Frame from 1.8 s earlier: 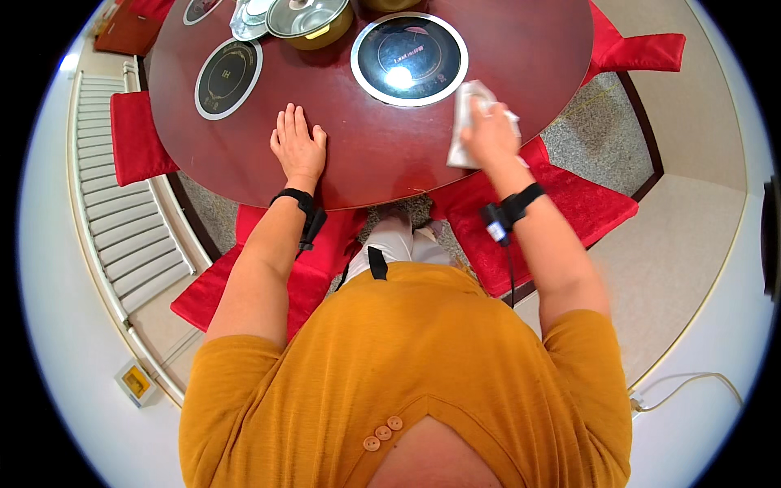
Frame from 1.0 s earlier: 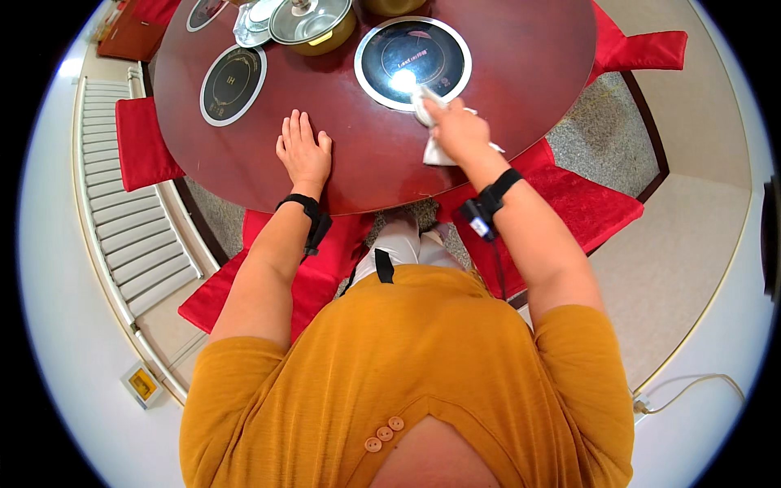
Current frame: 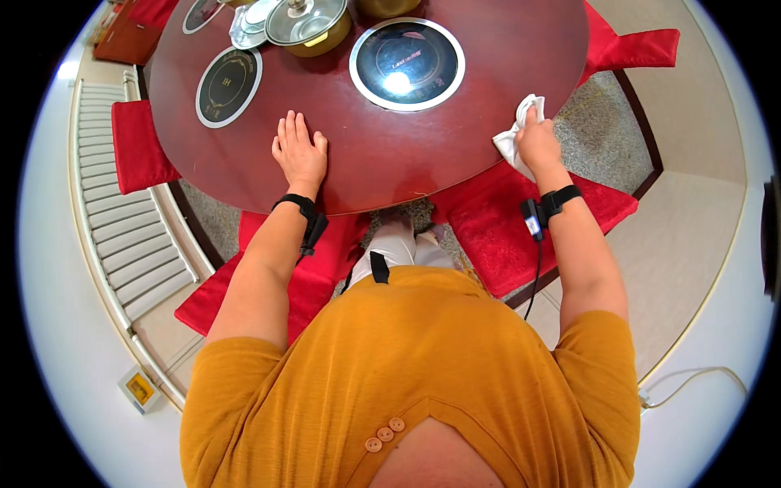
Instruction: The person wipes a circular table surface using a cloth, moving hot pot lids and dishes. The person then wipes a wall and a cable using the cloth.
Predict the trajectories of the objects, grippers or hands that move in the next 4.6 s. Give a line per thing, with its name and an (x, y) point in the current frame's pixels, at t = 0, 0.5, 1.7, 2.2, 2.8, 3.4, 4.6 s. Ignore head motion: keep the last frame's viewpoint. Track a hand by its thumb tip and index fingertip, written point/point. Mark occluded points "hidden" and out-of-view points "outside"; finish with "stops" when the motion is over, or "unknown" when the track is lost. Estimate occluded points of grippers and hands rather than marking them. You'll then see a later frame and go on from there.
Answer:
white cloth: (519, 134) (431, 178) (378, 134) (374, 81) (395, 54) (397, 53) (296, 74)
left hand: (317, 133)/(300, 113) (320, 131)/(302, 112) (359, 160)/(356, 133) (388, 129)/(388, 93) (404, 70)/(379, 40) (398, 72)/(379, 42) (290, 77)/(281, 54)
right hand: (523, 130)/(533, 107) (436, 181)/(432, 149) (464, 128)/(479, 103) stops

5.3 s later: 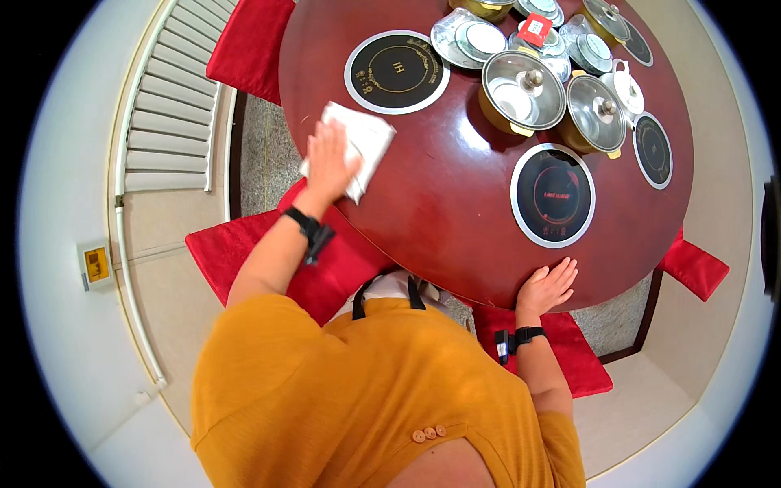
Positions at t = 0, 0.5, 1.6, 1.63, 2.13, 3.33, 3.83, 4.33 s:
white cloth: (356, 146) (445, 149) (372, 166) (381, 174) (489, 289) (527, 449) (516, 444) (499, 436)
left hand: (359, 161)/(344, 127) (442, 166)/(448, 135) (372, 178)/(374, 148) (380, 186)/(385, 156) (487, 299)/(502, 284) (522, 446)/(516, 442) (503, 447)/(503, 446) (498, 421)/(507, 420)

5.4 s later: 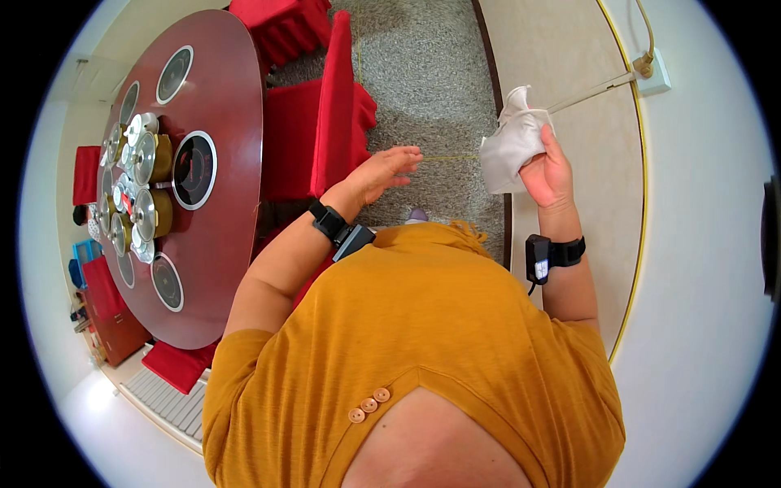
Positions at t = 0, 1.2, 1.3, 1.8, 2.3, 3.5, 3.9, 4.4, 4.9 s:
white cloth: (515, 144) (448, 161) (455, 145) (450, 121) (480, 113) (546, 149) (557, 164) (551, 156) (547, 164)
left hand: (413, 155)/(419, 151) (433, 151)/(442, 150) (435, 140)/(446, 138) (447, 115)/(458, 114) (477, 96)/(483, 101) (404, 102)/(401, 113) (418, 78)/(429, 89) (398, 96)/(403, 106) (419, 99)/(428, 100)
right hand: (548, 125)/(524, 113) (469, 172)/(470, 145) (473, 162)/(474, 137) (500, 126)/(470, 135) (518, 111)/(527, 98) (551, 143)/(553, 142) (559, 161)/(559, 164) (554, 152)/(554, 154) (551, 160)/(551, 162)

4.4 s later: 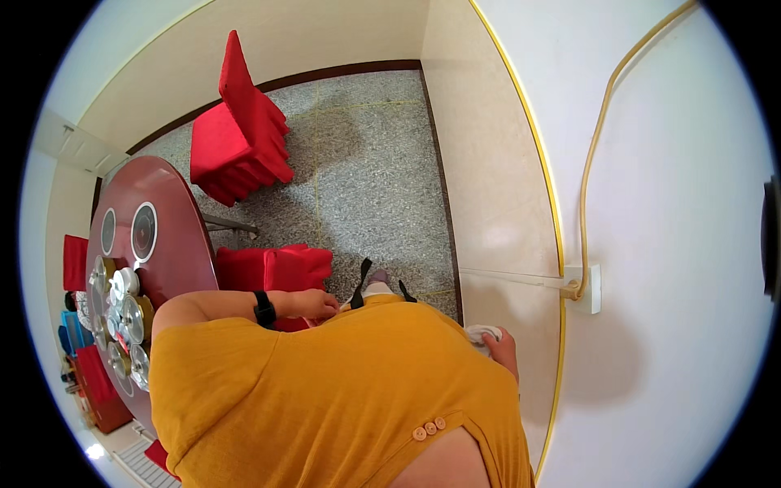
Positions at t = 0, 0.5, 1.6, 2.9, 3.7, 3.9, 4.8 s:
white cloth: (481, 337) (478, 343) (482, 341) (480, 315) (452, 273) (452, 269) (464, 279)
smartphone with orange strap: hidden hidden hidden (335, 223) (456, 222) (458, 227) (456, 229)
left hand: (334, 311)/(341, 314) (353, 310)/(362, 308) (374, 313)/(378, 309) (313, 198)/(319, 188) (404, 200)/(433, 206) (404, 208)/(440, 213) (394, 199)/(434, 202)
right hand: (484, 335)/(486, 332) (481, 340)/(483, 337) (484, 338)/(487, 334) (496, 314)/(493, 303) (458, 250)/(469, 209) (458, 256)/(468, 212) (478, 266)/(469, 237)

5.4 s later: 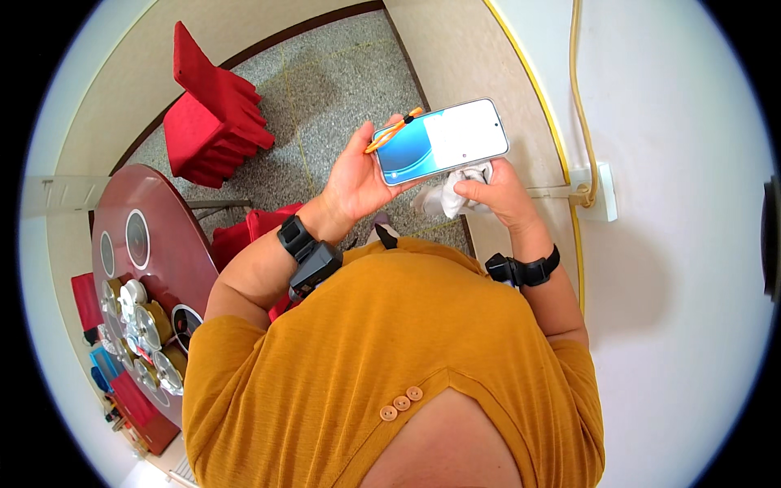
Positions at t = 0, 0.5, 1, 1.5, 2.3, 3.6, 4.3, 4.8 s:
white cloth: (455, 195) (454, 199) (455, 202) (466, 217) (478, 210) (511, 273) (509, 276) (504, 274)
smartphone with orange strap: (441, 142) (450, 149) (456, 155) (454, 176) (436, 181) (344, 261) (331, 261) hidden
left hand: (368, 126)/(403, 117) (381, 134)/(415, 127) (393, 144)/(434, 144) (409, 142)/(443, 178) (402, 156)/(464, 183) (328, 284)/(349, 253) (327, 278)/(333, 257) (360, 270)/(365, 255)
right hand: (454, 186)/(455, 150) (455, 181)/(465, 122) (458, 183)/(461, 126) (468, 193)/(447, 146) (471, 195)/(456, 173) (507, 263)/(506, 239) stops

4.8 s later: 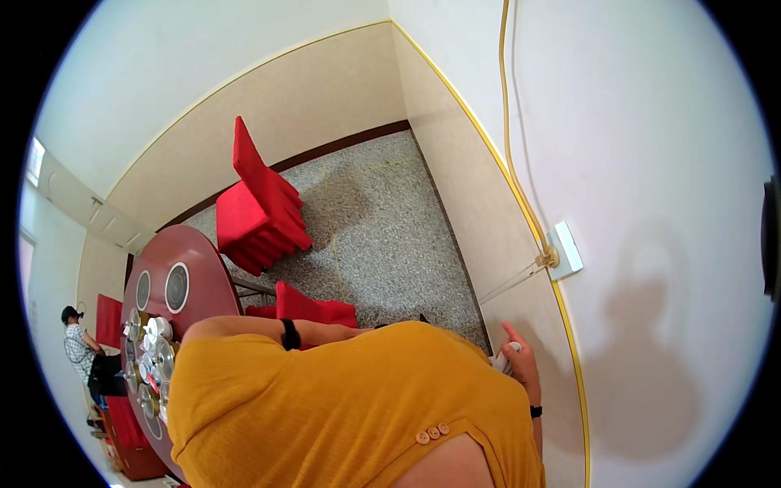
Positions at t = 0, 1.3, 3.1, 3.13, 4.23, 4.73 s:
white cloth: (504, 359) (492, 345) (492, 347) (492, 346) (495, 311) (419, 216)
left hand: (367, 352)/(376, 344) (355, 338)/(364, 326) (359, 340)/(358, 339) (359, 340)/(359, 340) (371, 313)/(384, 298) (429, 216)/(439, 217)
right hand: (501, 345)/(505, 327) (490, 330)/(491, 312) (487, 333)/(487, 318) (487, 333)/(487, 318) (505, 301)/(502, 291) (432, 238)/(428, 218)

